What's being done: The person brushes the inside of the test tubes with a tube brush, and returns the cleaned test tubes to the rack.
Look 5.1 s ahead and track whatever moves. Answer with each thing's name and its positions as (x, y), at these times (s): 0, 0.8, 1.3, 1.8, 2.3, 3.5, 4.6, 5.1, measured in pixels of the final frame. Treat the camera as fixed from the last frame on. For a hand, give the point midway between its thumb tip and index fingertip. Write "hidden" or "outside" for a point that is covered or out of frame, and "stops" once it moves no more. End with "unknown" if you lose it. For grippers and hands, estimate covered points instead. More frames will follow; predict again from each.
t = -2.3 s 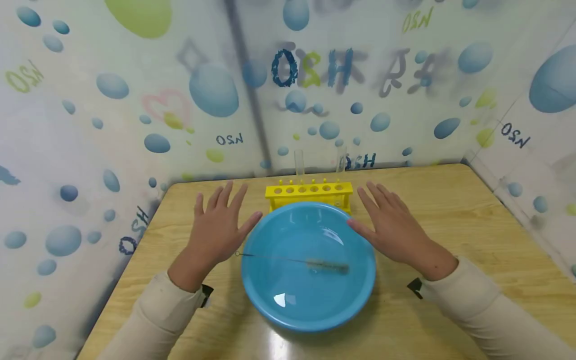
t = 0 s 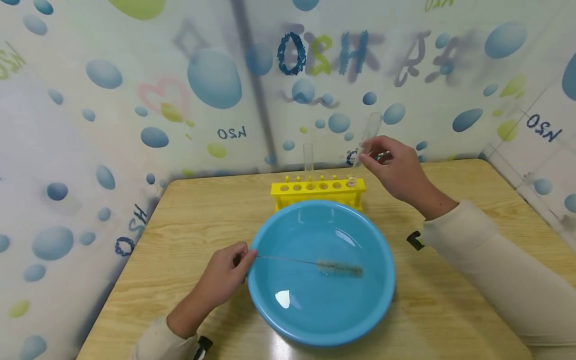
wire test tube brush: (306, 262) (312, 259) (311, 255) (282, 238) (268, 216) (277, 222) (298, 227) (309, 232)
clear glass test tube: (364, 149) (371, 209) (365, 222) (365, 226) (374, 220) (384, 234) (371, 232) (366, 235)
left hand: (248, 260) (258, 258) (255, 250) (224, 233) (199, 220) (210, 225) (236, 231) (244, 236)
right hand: (357, 154) (368, 212) (362, 228) (358, 230) (364, 226) (365, 237) (354, 237) (353, 240)

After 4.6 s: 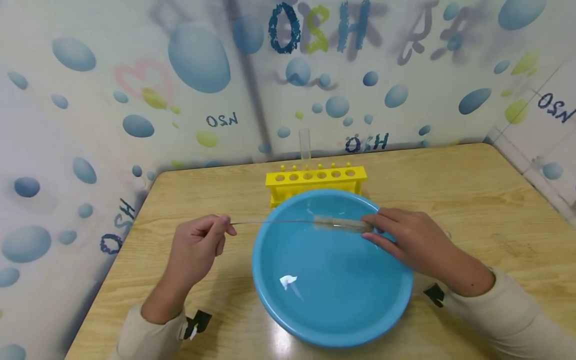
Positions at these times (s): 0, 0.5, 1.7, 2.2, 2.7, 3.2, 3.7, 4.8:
wire test tube brush: (295, 222) (307, 228) (330, 235) (339, 239) (342, 240) (337, 237) stops
clear glass test tube: (374, 227) (369, 230) (370, 235) (366, 238) (364, 238) stops
left hand: (227, 228) (236, 234) (260, 240) (272, 251) (284, 254) (270, 250) (270, 248) (278, 250)
right hand: (356, 232) (355, 235) (336, 240) (333, 242) (329, 241) (333, 239) stops

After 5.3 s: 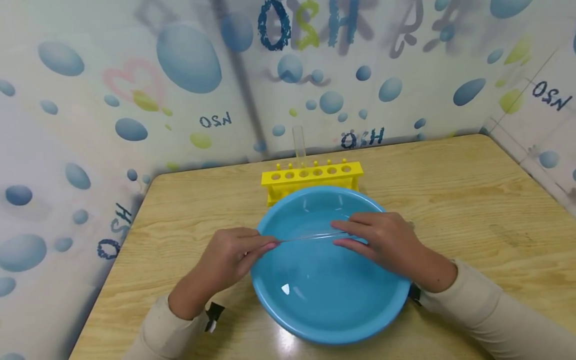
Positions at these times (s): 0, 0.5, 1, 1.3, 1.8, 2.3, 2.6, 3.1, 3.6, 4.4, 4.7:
wire test tube brush: (331, 235) (325, 234) (312, 235) (302, 236) (294, 233) (286, 234) (281, 234) (283, 228) (286, 230) (289, 233) (294, 231)
clear glass test tube: (356, 232) (353, 231) (351, 233) (351, 233) (358, 230) (358, 232) (361, 231) (363, 228) (366, 228) (368, 233) (369, 232)
left hand: (271, 248) (263, 251) (251, 248) (240, 248) (229, 244) (216, 247) (209, 249) (207, 246) (211, 245) (219, 240) (225, 241)

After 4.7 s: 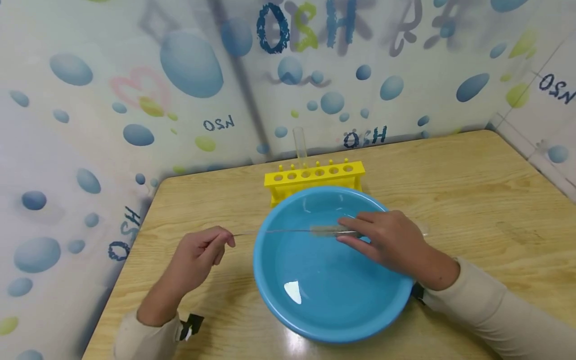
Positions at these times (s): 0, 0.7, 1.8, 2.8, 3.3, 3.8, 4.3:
wire test tube brush: (295, 231) (324, 231) (340, 234) (336, 227) (337, 230) (336, 230) (325, 227)
clear glass test tube: (369, 231) (370, 230) (365, 230) (357, 225) (358, 227) (360, 228) (354, 226)
left hand: (228, 242) (262, 248) (276, 250) (276, 239) (277, 237) (271, 243) (259, 236)

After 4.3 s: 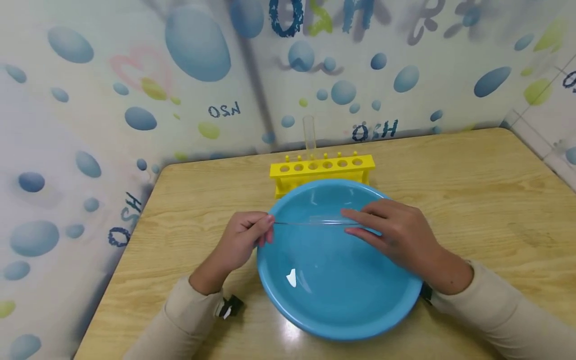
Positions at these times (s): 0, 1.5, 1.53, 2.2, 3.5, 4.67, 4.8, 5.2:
wire test tube brush: (335, 223) (304, 223) (303, 223) (292, 217) (296, 215) (301, 212) (301, 212) (303, 216)
clear glass test tube: (367, 223) (369, 223) (369, 223) (373, 223) (377, 223) stops
left hand: (265, 229) (231, 225) (229, 225) (218, 215) (228, 209) (230, 210) stops

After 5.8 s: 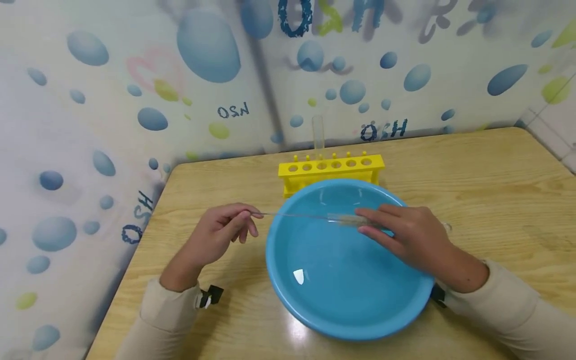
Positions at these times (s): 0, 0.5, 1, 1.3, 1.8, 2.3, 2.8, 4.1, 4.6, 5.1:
wire test tube brush: (319, 218) (331, 223) (348, 226) (352, 226) (359, 226) (360, 229) (357, 229) (347, 228) (356, 227) (359, 226)
left hand: (250, 217) (263, 225) (280, 231) (287, 232) (296, 231) (293, 239) (285, 239) (281, 231) (290, 240) (293, 236)

